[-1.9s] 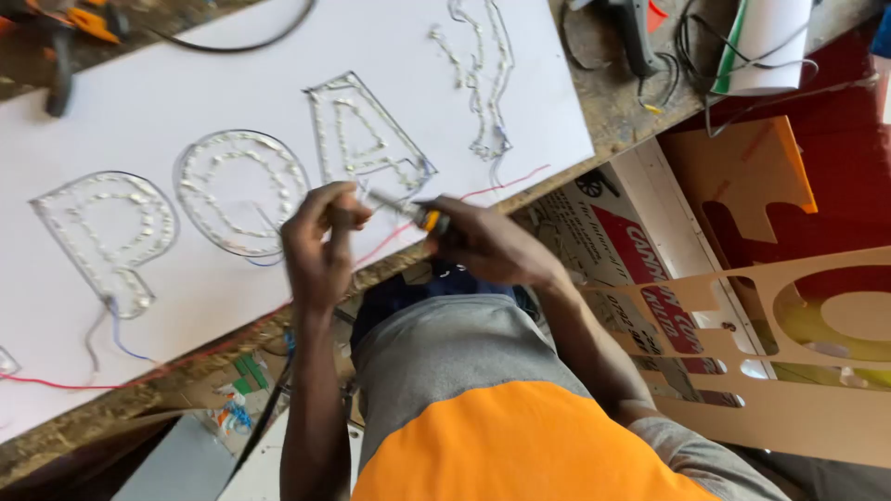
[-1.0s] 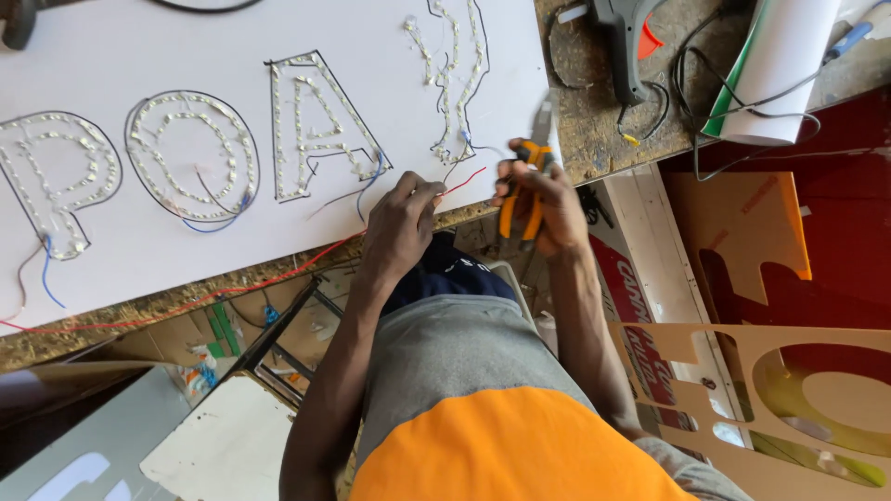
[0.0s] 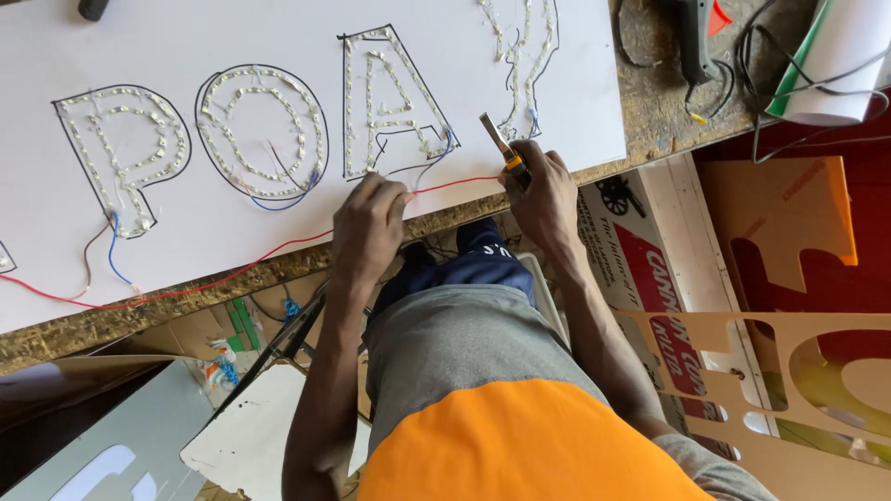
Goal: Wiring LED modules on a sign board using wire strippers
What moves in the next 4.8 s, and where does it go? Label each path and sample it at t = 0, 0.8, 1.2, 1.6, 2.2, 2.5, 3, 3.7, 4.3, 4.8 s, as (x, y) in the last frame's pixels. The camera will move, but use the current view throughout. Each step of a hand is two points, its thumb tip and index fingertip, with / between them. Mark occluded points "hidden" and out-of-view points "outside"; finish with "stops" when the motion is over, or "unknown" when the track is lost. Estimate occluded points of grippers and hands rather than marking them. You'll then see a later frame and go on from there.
orange and black pliers: (510, 156) (501, 160) (523, 164) (577, 159) (522, 149) (514, 182) (569, 171) (559, 140) (570, 178) (566, 165)
long red wire: (278, 248) (267, 244) (265, 247) (264, 248) (269, 237) (289, 239) (308, 236) (318, 235) stops
left hand: (408, 196)/(406, 196) (395, 191)/(397, 192) (379, 200)/(381, 200) (387, 200)/(383, 203) (389, 201)/(391, 203) (398, 204)/(405, 203) (423, 206)/(431, 202) (438, 200)/(443, 190) (435, 199)/(436, 202) (434, 196)/(438, 201)
right hand: (504, 180)/(513, 151) (502, 181)/(500, 152) (501, 175)/(501, 145) (559, 155)/(560, 136) (508, 176)/(521, 147) (516, 200)/(518, 173) (555, 180)/(565, 155) (551, 163)/(567, 136) (565, 176)/(568, 162) (549, 163)/(564, 144)

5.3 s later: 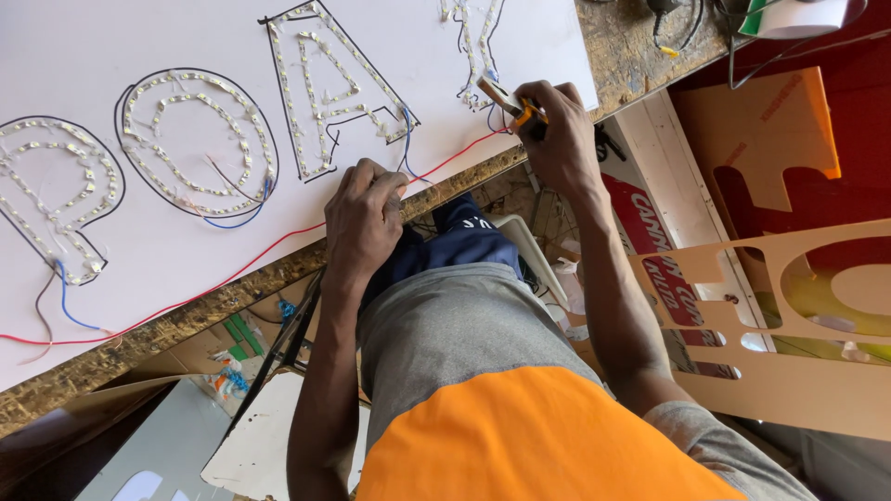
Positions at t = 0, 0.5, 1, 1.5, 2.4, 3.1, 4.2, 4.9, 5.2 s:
orange and black pliers: (521, 113) (544, 126) (515, 133) (533, 129) (536, 128) (422, 215) (386, 172) (392, 164) (399, 168)
long red wire: (278, 241) (277, 238) (269, 245) (263, 252) (262, 250) (255, 245) (182, 173) (196, 159) (227, 198)
left hand: (393, 193)/(404, 183) (398, 186)/(401, 187) (390, 188)/(395, 190) (378, 186)/(382, 185) (372, 186)/(376, 185) (361, 172)/(367, 170) (295, 163)/(321, 142) (300, 138)/(327, 135) (381, 209)/(383, 198)
right hand: (521, 127)/(519, 100) (530, 135)/(538, 113) (507, 141)/(511, 118) (517, 137)/(520, 115) (523, 137)/(524, 98) (417, 243)/(396, 222) (384, 217)/(359, 174) (388, 211)/(376, 164) (396, 212)/(380, 167)

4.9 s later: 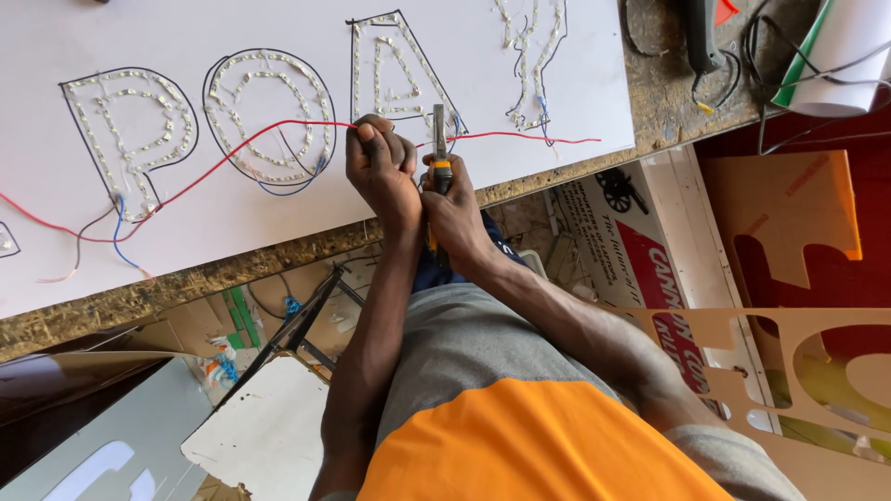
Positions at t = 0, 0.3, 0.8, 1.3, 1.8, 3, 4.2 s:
orange and black pliers: (440, 164) (447, 167) (472, 194) (501, 129) (511, 178) stops
long red wire: (276, 124) (289, 167) (272, 169) (291, 185) (297, 196) (255, 226) (266, 208)
left hand: (367, 123)/(390, 125) (433, 190)/(435, 182) (410, 135)/(412, 136) (417, 133)/(412, 138) (420, 155)/(429, 154) (438, 175)/(439, 179) (446, 173)/(447, 178)
right hand: (428, 206)/(425, 162) (435, 208)/(428, 165) (451, 219)/(437, 168) (499, 148)/(504, 99) (435, 175)/(437, 178) (443, 165)/(439, 177) (451, 149)/(445, 148)

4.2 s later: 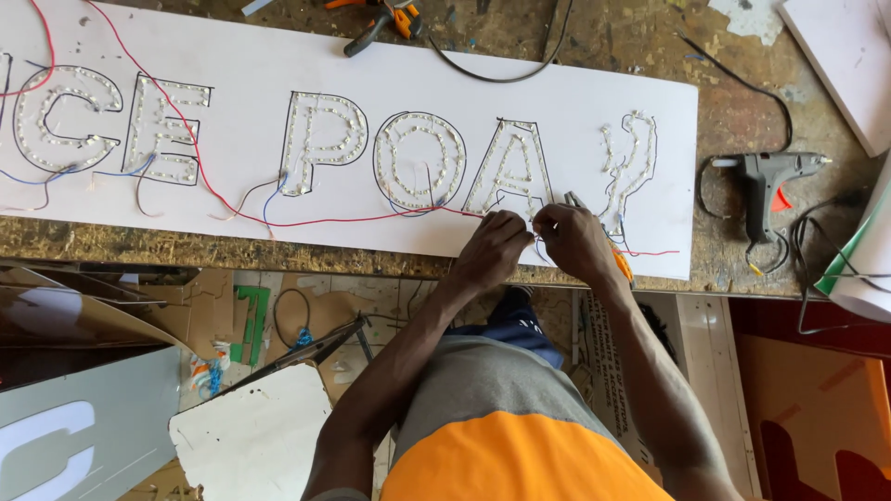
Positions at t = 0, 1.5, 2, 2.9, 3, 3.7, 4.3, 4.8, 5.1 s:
left hand: (534, 239)/(532, 244) (527, 223)/(525, 224) (518, 228)/(531, 225) (534, 226)/(534, 227) (532, 229)/(531, 228) (533, 236)/(535, 237) (528, 229)/(530, 230) stops

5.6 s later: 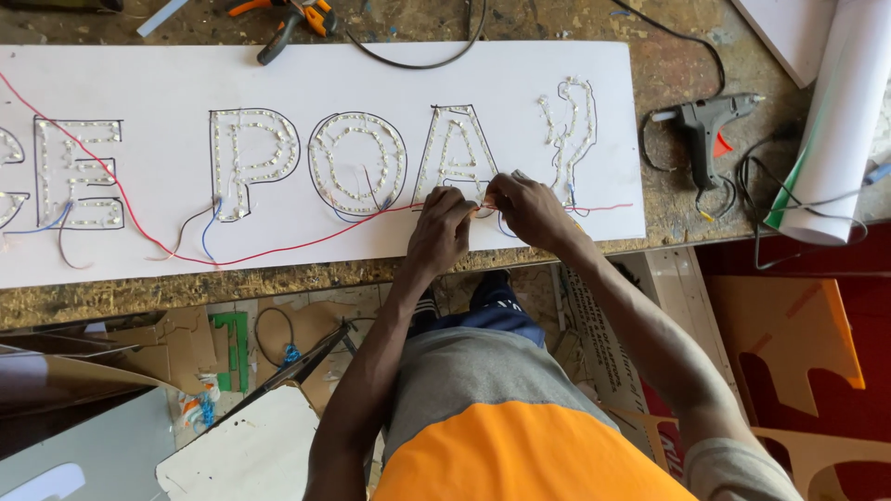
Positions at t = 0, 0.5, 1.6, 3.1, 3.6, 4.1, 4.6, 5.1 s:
right hand: (493, 196)/(490, 197) (487, 207)/(485, 210) (486, 197)/(488, 211) (487, 209)/(491, 215) (477, 203)/(484, 219) (481, 212)/(483, 217) (486, 200)/(488, 206) (490, 218)/(490, 223)

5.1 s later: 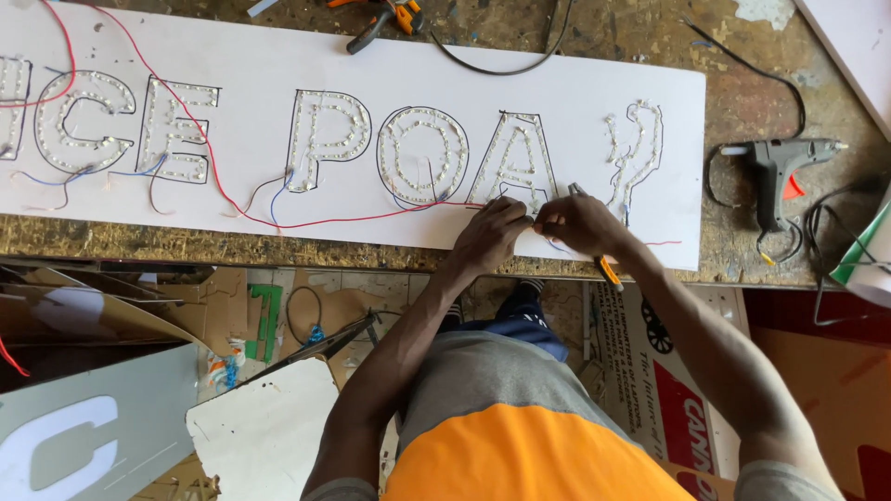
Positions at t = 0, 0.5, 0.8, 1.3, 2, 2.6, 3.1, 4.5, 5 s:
orange and black pliers: (604, 262) (604, 262) (640, 215) (642, 245) (567, 219) (486, 182) (474, 181) (342, 170) (368, 170)
long red wire: (390, 213) (392, 218) (401, 217) (423, 210) (353, 225) (347, 237) (310, 239) (300, 219) (310, 214)
left hand: (521, 224)/(529, 229) (528, 221)/(534, 218) (527, 217)/(534, 213) (530, 208)/(534, 209) (431, 211)/(437, 197) (470, 218)/(472, 217) (421, 234)/(430, 230) (398, 219)/(406, 226) (395, 214)/(406, 215)
right hand: (540, 226)/(538, 231) (611, 195)/(611, 192) (609, 247)/(621, 240) (607, 293)/(625, 237) (522, 241)/(512, 222) (486, 223)/(510, 205) (486, 225)/(502, 204) (418, 222)/(422, 194) (427, 224)/(430, 197)

